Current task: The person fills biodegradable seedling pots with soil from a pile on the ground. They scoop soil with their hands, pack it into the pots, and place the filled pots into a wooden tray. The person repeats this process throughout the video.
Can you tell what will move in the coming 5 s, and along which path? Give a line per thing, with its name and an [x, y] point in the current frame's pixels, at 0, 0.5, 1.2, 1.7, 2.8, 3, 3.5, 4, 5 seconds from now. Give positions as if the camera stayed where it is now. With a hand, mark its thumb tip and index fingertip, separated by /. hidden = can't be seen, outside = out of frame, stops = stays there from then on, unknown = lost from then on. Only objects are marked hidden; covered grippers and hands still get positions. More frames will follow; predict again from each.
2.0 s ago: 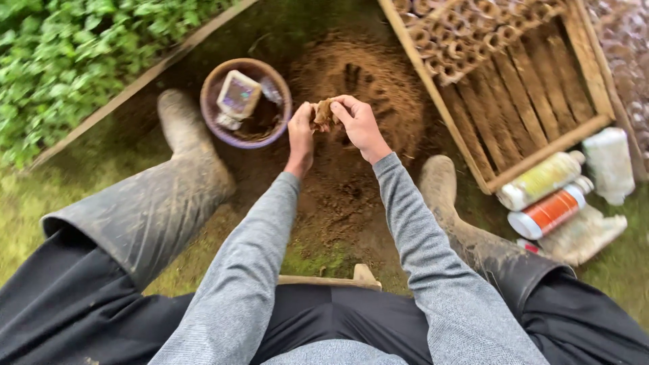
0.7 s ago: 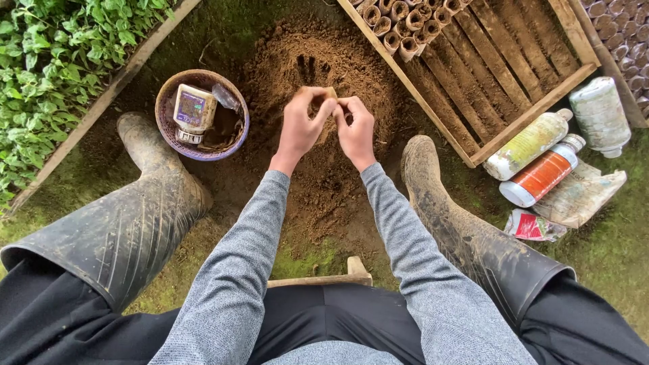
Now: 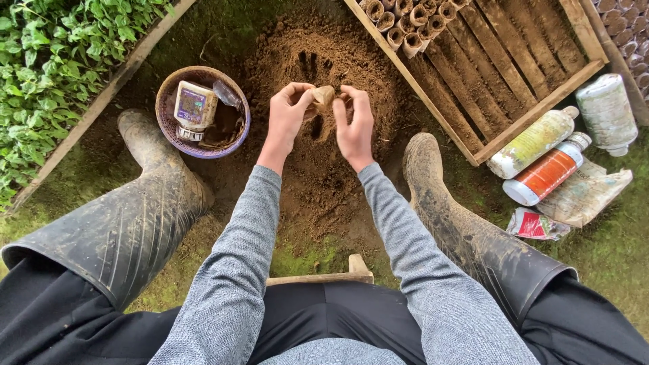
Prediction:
small brown seedling pot: [323, 96] [327, 104] [326, 105] [321, 99] [288, 91] [279, 90] [266, 96] [288, 112] [306, 121]
left hand: [313, 92]/[315, 89] [320, 108]/[315, 92] [311, 90]/[306, 81] [318, 104]/[297, 72] [282, 83]/[276, 65] [272, 83]/[267, 63] [241, 87]/[233, 57] [291, 132]/[305, 116] [306, 136]/[299, 154]
right hand: [338, 100]/[341, 89] [338, 102]/[334, 101] [338, 104]/[335, 103] [335, 97]/[331, 100] [325, 141]/[335, 110] [313, 146]/[324, 113] [279, 143]/[272, 110] [322, 112]/[312, 110] [323, 118]/[307, 112]

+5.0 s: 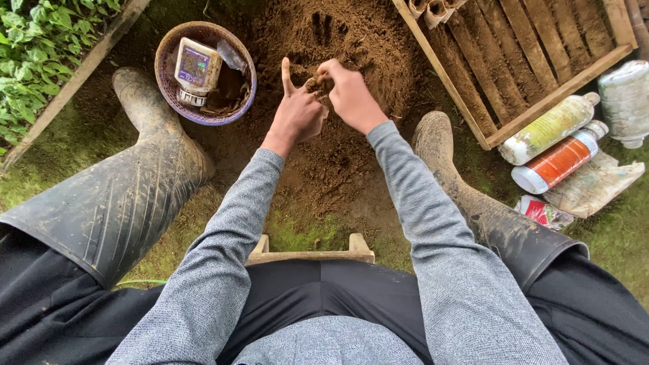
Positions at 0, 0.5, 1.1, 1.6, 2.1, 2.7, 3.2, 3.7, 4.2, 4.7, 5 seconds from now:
small brown seedling pot: [316, 89] [301, 95] [311, 96] [303, 98] [305, 99] [303, 100] [300, 102] [316, 97] [302, 102] [309, 98] [307, 101]
left hand: [314, 106]/[306, 125] [307, 110]/[305, 129] [309, 116]/[316, 115] [310, 116]/[309, 128] [310, 118]/[316, 122] [308, 119]/[312, 122] [307, 121]/[310, 123] [316, 114]/[324, 118] [309, 120]/[311, 120] [318, 116]/[320, 109] [314, 121]/[315, 122]
right hand: [334, 86]/[318, 79] [321, 121]/[320, 64] [324, 103]/[309, 73] [320, 104]/[302, 67] [319, 106]/[309, 85] [329, 91]/[299, 67] [325, 115]/[314, 96] [333, 107]/[311, 81] [328, 108]/[317, 90] [328, 107]/[307, 83] [329, 118]/[316, 79]

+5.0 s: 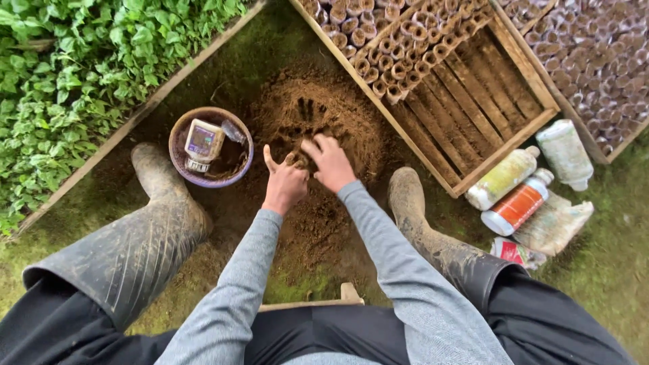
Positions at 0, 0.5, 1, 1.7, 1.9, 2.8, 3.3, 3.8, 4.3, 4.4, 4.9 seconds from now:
small brown seedling pot: [296, 161] [298, 156] [291, 158] [290, 157] [289, 156] [295, 161] [306, 151] [314, 148] [297, 150] [286, 152] [295, 149]
left hand: [302, 178]/[304, 178] [306, 171]/[309, 170] [300, 170]/[303, 169] [306, 165]/[309, 156] [298, 171]/[301, 174] [304, 175]/[306, 165] [286, 155]/[289, 146] [292, 133]/[318, 141] [280, 137]/[301, 144] [270, 139]/[291, 146] [289, 137]/[298, 146]
right hand: [315, 175]/[303, 143] [306, 157]/[290, 134] [305, 167]/[294, 130] [309, 161]/[289, 143] [320, 166]/[308, 132] [311, 164]/[285, 145] [310, 157]/[305, 144] [313, 157]/[317, 133] [313, 150]/[308, 134] [305, 152]/[302, 135] [294, 152]/[292, 135]

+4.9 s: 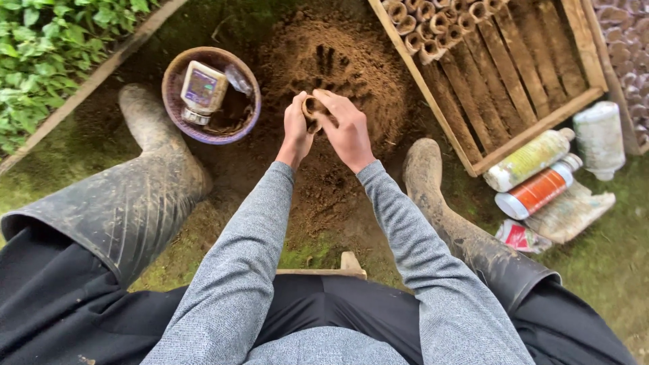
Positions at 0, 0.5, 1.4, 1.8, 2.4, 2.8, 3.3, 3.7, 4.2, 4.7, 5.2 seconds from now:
small brown seedling pot: [313, 109] [333, 112] [323, 118] [323, 113] [323, 103] [309, 103] [302, 105] [319, 105] [322, 115] stops
left hand: [307, 93]/[316, 105] [333, 93]/[343, 100] [331, 103]/[322, 118] [331, 97]/[326, 115] [326, 88]/[335, 98] [310, 87]/[315, 96] [301, 88]/[303, 101] [318, 85]/[322, 97] [327, 99]/[335, 105] [315, 98]/[325, 102] [317, 98]/[322, 110]
right hand: [314, 113]/[313, 92] [329, 130]/[333, 102] [327, 121]/[326, 116] [326, 119]/[329, 114] [339, 113]/[319, 99] [328, 116]/[306, 97] [330, 113]/[324, 108] [322, 116]/[342, 80] [313, 132]/[314, 106] [313, 127]/[314, 104] [312, 126]/[311, 107]

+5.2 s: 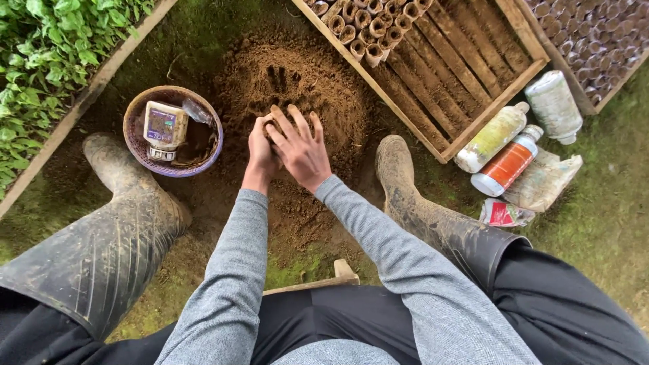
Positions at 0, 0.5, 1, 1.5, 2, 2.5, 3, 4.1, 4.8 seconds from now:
small brown seedling pot: [274, 130] [278, 134] [350, 96] [380, 73] [373, 67] stops
left hand: [269, 116]/[277, 126] [258, 110]/[287, 115] [282, 115]/[290, 128] [274, 154]/[253, 135] [275, 155]/[254, 136] [273, 150]/[256, 130] [245, 136]/[279, 126] [257, 177]/[257, 164] [251, 161]/[257, 156]
right hand: [273, 143]/[266, 125] [275, 146]/[265, 119] [340, 95]/[342, 88] [368, 69]/[378, 68] [370, 65]/[373, 66] [385, 48]/[394, 53] [278, 170]/[267, 152] [192, 161]/[196, 160] [192, 136]/[196, 139]

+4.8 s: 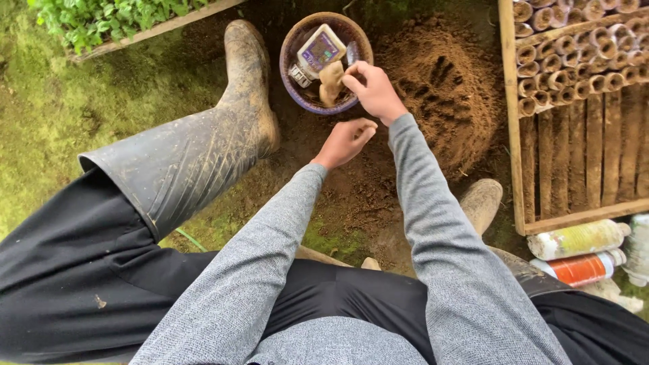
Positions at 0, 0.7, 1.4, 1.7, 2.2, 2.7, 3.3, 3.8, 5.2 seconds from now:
small brown seedling pot: [332, 77] [339, 81] [303, 69] [303, 58] [405, 78] [473, 113] [468, 112] [475, 108] [454, 110]
left hand: [375, 130]/[379, 128] [335, 84]/[337, 82] [301, 62]/[302, 63] [293, 47]/[301, 50] [401, 67]/[406, 73] [465, 107]/[469, 114] [463, 108]/[465, 112] [462, 104]/[462, 108] [449, 106]/[457, 95]
right hand: [344, 76]/[344, 82] [348, 84]/[347, 85] [332, 92]/[323, 92] [332, 104]/[321, 108] [412, 87]/[418, 70] [477, 117]/[470, 115] [478, 115]/[467, 116] [475, 117]/[480, 117] [466, 115]/[461, 114]

